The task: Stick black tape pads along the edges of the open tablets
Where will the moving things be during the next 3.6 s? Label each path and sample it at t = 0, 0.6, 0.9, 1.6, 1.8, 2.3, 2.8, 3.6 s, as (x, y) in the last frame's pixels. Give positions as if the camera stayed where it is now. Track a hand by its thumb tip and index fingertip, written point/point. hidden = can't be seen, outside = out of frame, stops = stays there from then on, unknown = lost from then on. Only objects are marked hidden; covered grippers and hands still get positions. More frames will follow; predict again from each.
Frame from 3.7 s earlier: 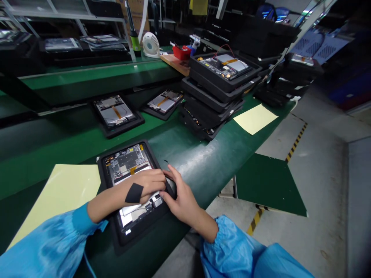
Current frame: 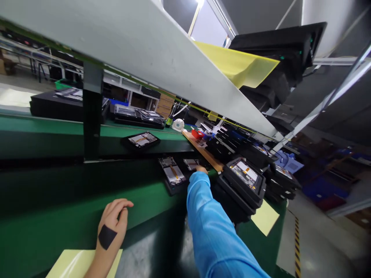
open tablet on flat black pad: hidden hidden (185, 138) (159, 267) (156, 263) stops
left hand: (124, 207)/(131, 207) (128, 207)/(134, 209) (119, 205)/(126, 202) (132, 264)/(137, 252) (123, 237)/(125, 226) (165, 262)/(162, 262) outside outside

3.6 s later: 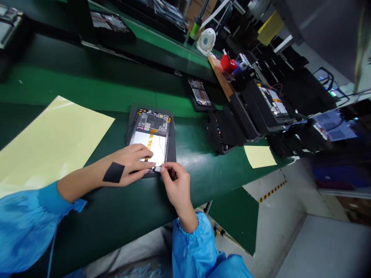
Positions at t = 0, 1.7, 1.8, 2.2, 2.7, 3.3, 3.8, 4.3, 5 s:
right hand: (163, 167)/(161, 170) (140, 186)/(141, 192) (153, 176)/(154, 182) (171, 173)/(164, 160) (173, 176)/(164, 166) (175, 175)/(164, 167) (178, 176)/(164, 168) (168, 156)/(169, 154) (165, 153)/(165, 153)

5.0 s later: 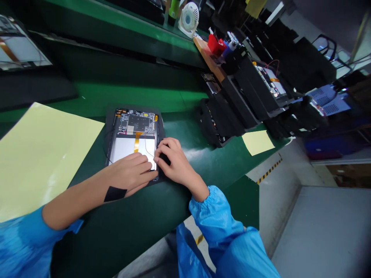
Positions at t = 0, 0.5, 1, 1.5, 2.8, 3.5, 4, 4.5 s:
small black tape strip: hidden hidden hidden hidden hidden hidden (148, 138) (172, 136)
left hand: (149, 175)/(154, 175) (152, 172)/(155, 171) (156, 138)/(155, 143) (148, 131)/(154, 137) (155, 145)/(157, 155) (156, 142)/(160, 147) (151, 141)/(157, 142) (154, 142)/(156, 149)
right hand: (155, 158)/(155, 157) (158, 152)/(157, 151) (160, 154)/(157, 152) (148, 185)/(145, 176) (156, 171)/(150, 163) (165, 152)/(157, 148) (147, 134)/(148, 138) (177, 132)/(178, 137)

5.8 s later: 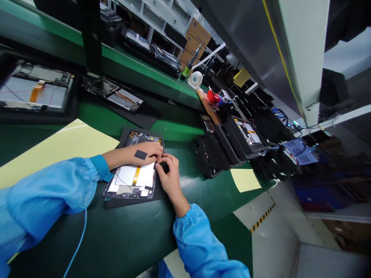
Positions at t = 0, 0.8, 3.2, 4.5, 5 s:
open tablet on flat black pad: (136, 166) (138, 167) (151, 75) stops
open tablet in black foam tray: (38, 87) (38, 87) hidden (153, 166) (150, 170)
left hand: (154, 157)/(155, 162) (140, 131)/(142, 130) unknown
right hand: (157, 164)/(157, 164) (156, 177)/(161, 171) unknown

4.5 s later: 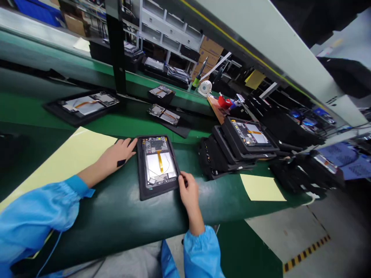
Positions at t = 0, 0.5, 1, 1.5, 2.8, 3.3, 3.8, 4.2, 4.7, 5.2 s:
small black tape strip: hidden hidden hidden hidden hidden hidden (130, 207) (164, 177) (161, 182) (161, 183)
left hand: (134, 152)/(138, 144) (136, 183)/(136, 184) (155, 188)/(161, 185) (146, 186)/(155, 185) (149, 186)/(156, 185) (156, 192)/(162, 190) unknown
right hand: (180, 176)/(177, 174) (171, 187)/(166, 187) (175, 179)/(175, 181) (163, 183)/(161, 187) (162, 182)/(172, 170) (163, 185)/(161, 182) (137, 202)/(135, 209) (171, 185)/(169, 177) (168, 187)/(163, 183) (164, 188)/(163, 183)

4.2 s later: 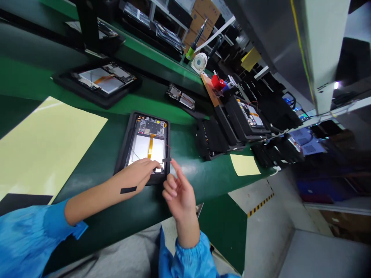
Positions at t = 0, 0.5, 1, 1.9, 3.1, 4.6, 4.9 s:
small black tape strip: (166, 160) (161, 165) (161, 166) hidden hidden (161, 165) (161, 165)
left hand: (149, 170)/(160, 169) (149, 173)/(158, 174) (151, 176)/(157, 177) unknown
right hand: (177, 168)/(172, 160) (172, 171)/(162, 166) (169, 172)/(162, 166) (180, 170)/(176, 162) (160, 188)/(160, 195) (169, 153)/(168, 156) (168, 148)/(167, 150)

